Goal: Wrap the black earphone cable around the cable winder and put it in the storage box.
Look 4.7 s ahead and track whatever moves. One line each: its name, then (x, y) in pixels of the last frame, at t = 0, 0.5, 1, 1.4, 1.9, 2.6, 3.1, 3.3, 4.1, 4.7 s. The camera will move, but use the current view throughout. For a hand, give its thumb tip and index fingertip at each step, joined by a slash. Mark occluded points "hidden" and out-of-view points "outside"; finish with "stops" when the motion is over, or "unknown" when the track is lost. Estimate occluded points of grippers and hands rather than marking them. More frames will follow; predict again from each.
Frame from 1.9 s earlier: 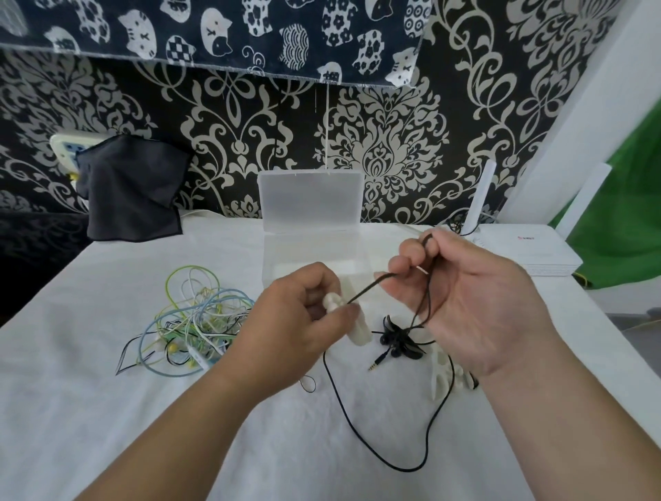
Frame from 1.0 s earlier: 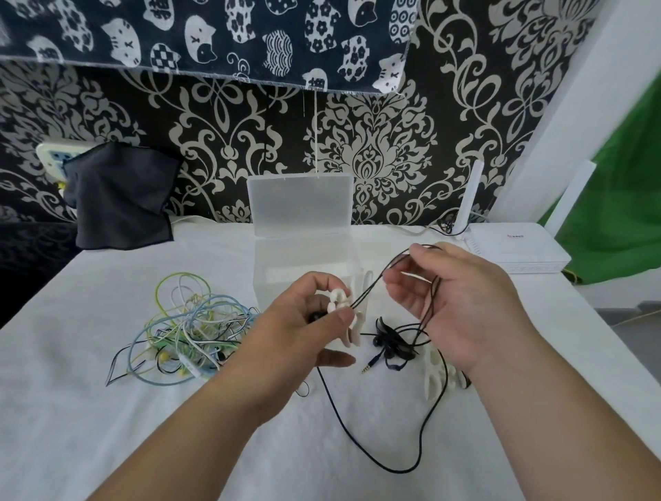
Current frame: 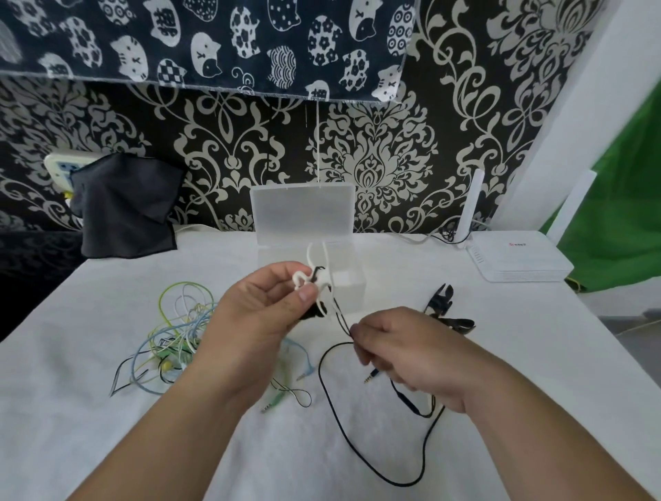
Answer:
black earphone cable: (342, 322) (329, 334) (333, 334) (359, 309) (355, 312) (328, 301) (355, 330) (369, 334) (322, 289) (320, 299)
white cable winder: (317, 280) (319, 290) (317, 288) (344, 320) (350, 319) (317, 289) (345, 329) (356, 338) (313, 282) (314, 295)
left hand: (319, 293)/(314, 275) (324, 304)/(316, 286) (314, 297)/(313, 281) (345, 338)/(339, 316) (355, 345)/(346, 315) (325, 304)/(313, 286) (347, 341)/(342, 321) (359, 360)/(354, 335) (315, 303)/(305, 280) (316, 310)/(312, 290)
right hand: (349, 324)/(367, 365) (324, 356)/(337, 400) (341, 369)/(374, 399) (363, 294)/(369, 325) (370, 285)/(374, 307) (334, 330)/(333, 366) (367, 302)/(373, 318) (373, 285)/(373, 291) (336, 330)/(336, 347) (332, 330)/(330, 348)

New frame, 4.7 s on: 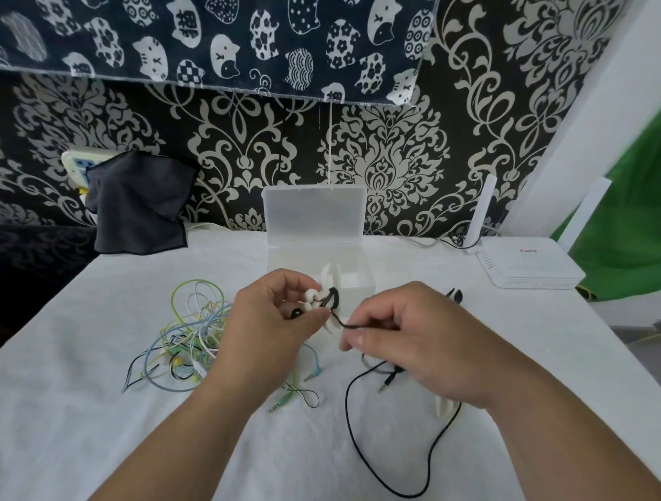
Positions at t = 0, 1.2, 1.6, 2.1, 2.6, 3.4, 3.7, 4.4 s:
black earphone cable: (333, 301) (319, 287) (354, 327) (358, 313) (324, 290) (364, 336) (362, 337) (339, 288)
white cable winder: (326, 296) (308, 282) (344, 326) (353, 318) (317, 292) (355, 337) (353, 338) (339, 294)
left hand: (327, 312)/(324, 291) (315, 297)/(307, 281) (341, 339)/(344, 320) (353, 340)/(355, 313) (324, 306)/(317, 290) (359, 363)/(363, 335) (355, 365)/(362, 338) (335, 307)/(338, 286)
right hand: (345, 332)/(342, 350) (352, 322)/(347, 370) (367, 298)/(374, 334) (376, 282)/(367, 313) (338, 337)/(331, 368) (379, 278)/(386, 298) (376, 280)/(387, 309) (354, 297)/(356, 329)

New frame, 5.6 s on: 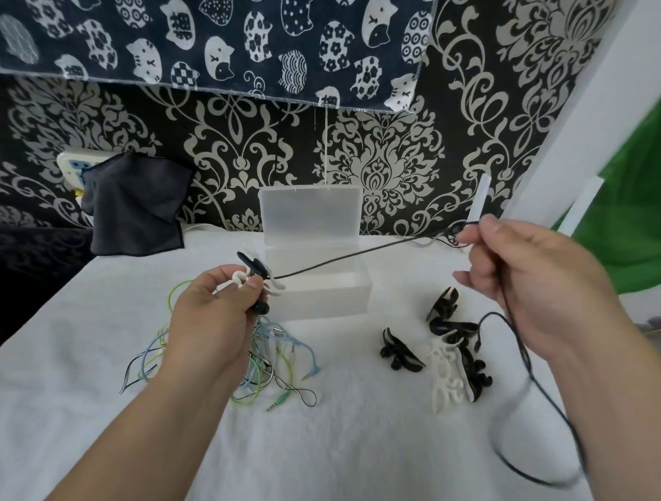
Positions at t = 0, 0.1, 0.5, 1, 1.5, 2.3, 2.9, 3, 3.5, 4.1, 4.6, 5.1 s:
black earphone cable: (258, 269) (266, 268) (288, 265) (312, 271) (344, 305) (323, 283) (320, 285) (328, 288) (374, 322) (333, 287) (352, 318) (367, 316)
white cable winder: (256, 279) (264, 279) (283, 271) (307, 276) (336, 306) (316, 285) (312, 286) (321, 291) (365, 324) (325, 291) (345, 319) (362, 320)
left hand: (256, 279)/(251, 273) (265, 279)/(259, 272) (288, 278)/(281, 265) (312, 288)/(305, 269) (335, 320)/(335, 301) (329, 302)/(316, 283) (314, 299)/(311, 284) (321, 303)/(317, 287) (369, 347)/(365, 323) (330, 306)/(324, 292) (346, 332)/(345, 314) (361, 344)/(361, 315)
right hand: (475, 221)/(457, 243) (483, 213)/(454, 246) (464, 256)/(452, 235) (336, 320)/(330, 341) (366, 288)/(365, 312) (338, 327)/(337, 358) (391, 269)/(381, 279) (386, 264)/(374, 280) (391, 258)/(383, 283) (341, 334)/(339, 372) (366, 299)/(371, 314) (365, 286)/(367, 308)

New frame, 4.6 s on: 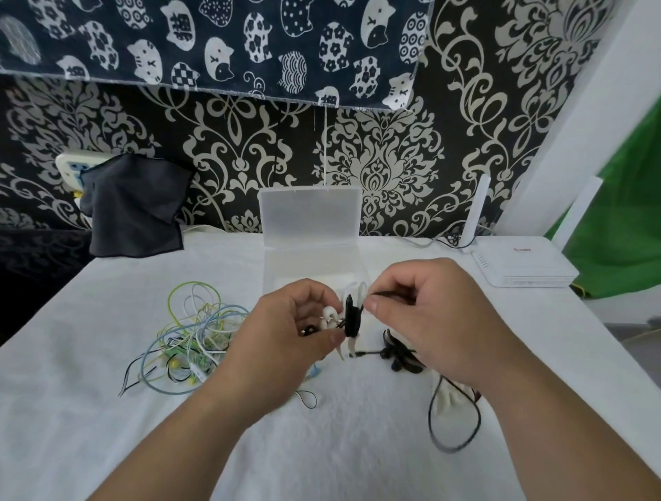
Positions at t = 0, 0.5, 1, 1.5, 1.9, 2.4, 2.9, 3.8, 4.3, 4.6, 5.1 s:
black earphone cable: (352, 319) (367, 317) (305, 269) (328, 291) (354, 318) (329, 300) (357, 323) (301, 276) (309, 280) (316, 286) (365, 333)
white cable winder: (345, 320) (362, 321) (298, 274) (320, 293) (347, 319) (323, 305) (349, 326) (295, 281) (304, 285) (309, 290) (356, 334)
left hand: (347, 333)/(345, 315) (362, 345)/(361, 316) (314, 287)/(295, 271) (323, 307)/(317, 288) (341, 334)/(345, 313) (323, 310)/(335, 308) (348, 335)/(349, 320) (303, 290)/(295, 274) (305, 289)/(302, 285) (312, 299)/(307, 288) (358, 342)/(355, 324)
right hand: (366, 300)/(371, 314) (365, 287)/(368, 309) (349, 318)/(348, 341) (345, 311)/(351, 349) (382, 270)/(382, 294) (397, 345)/(424, 350) (372, 275)/(369, 300) (356, 326)/(355, 353) (349, 350)/(357, 399) (349, 338)/(355, 389) (396, 268)/(396, 299)

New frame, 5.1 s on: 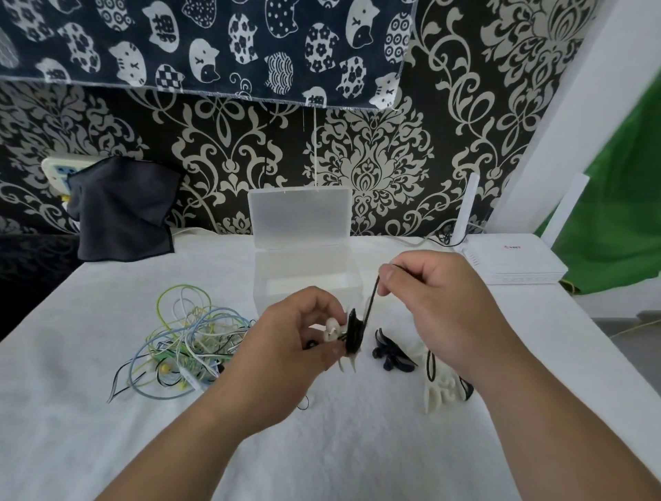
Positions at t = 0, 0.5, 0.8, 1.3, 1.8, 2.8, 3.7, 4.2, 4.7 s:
black earphone cable: (354, 334) (326, 292) (293, 277) (262, 261) (305, 272) (358, 324) (333, 313) (354, 339) (352, 319)
white cable winder: (345, 335) (325, 297) (287, 282) (257, 269) (298, 277) (351, 325) (327, 312) (346, 335) (343, 319)
left hand: (347, 342)/(343, 325) (326, 312)/(322, 290) (289, 292)/(284, 277) (258, 273)/(253, 265) (313, 289)/(294, 272) (353, 343)/(352, 314) (322, 324)/(329, 298) (341, 342)/(355, 321) (313, 314)/(325, 279)
right hand: (383, 268)/(384, 299) (348, 321)/(345, 357) (347, 350)/(342, 370) (408, 354)/(368, 369) (324, 336)/(310, 330) (379, 277)/(376, 290) (346, 312)/(345, 342) (364, 290)/(371, 317) (355, 291)/(355, 310)

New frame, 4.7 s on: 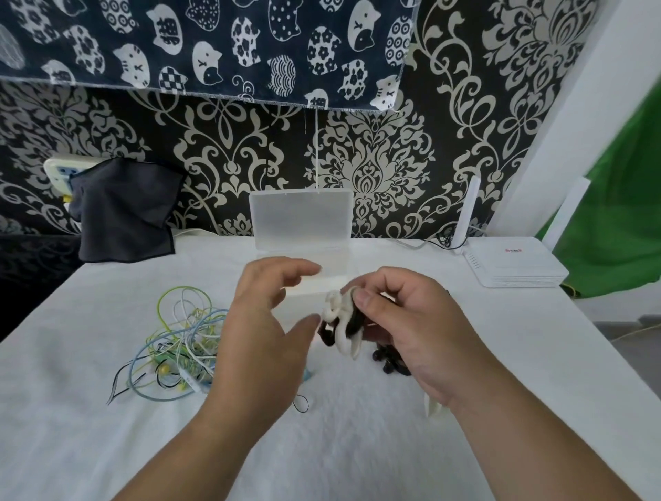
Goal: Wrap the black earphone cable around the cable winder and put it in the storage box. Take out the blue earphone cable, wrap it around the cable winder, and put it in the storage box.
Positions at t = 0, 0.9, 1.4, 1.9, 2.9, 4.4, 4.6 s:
black earphone cable: (352, 321) (349, 324) (353, 340) (323, 301) (330, 316) (275, 282) (264, 287)
white cable winder: (343, 321) (336, 318) (345, 340) (316, 307) (330, 320) (283, 275) (272, 285)
left hand: (313, 316)/(326, 281) (340, 334)/(343, 311) (354, 354)/(364, 326) (331, 314)/(320, 305) (323, 317)/(317, 300) (171, 278)/(175, 267) (172, 277)/(174, 267)
right hand: (356, 293)/(356, 312) (375, 291)/(364, 302) (362, 304)/(351, 307) (335, 303)/(328, 303) (344, 324)/(336, 307) (282, 280)/(287, 271) (268, 290)/(277, 286)

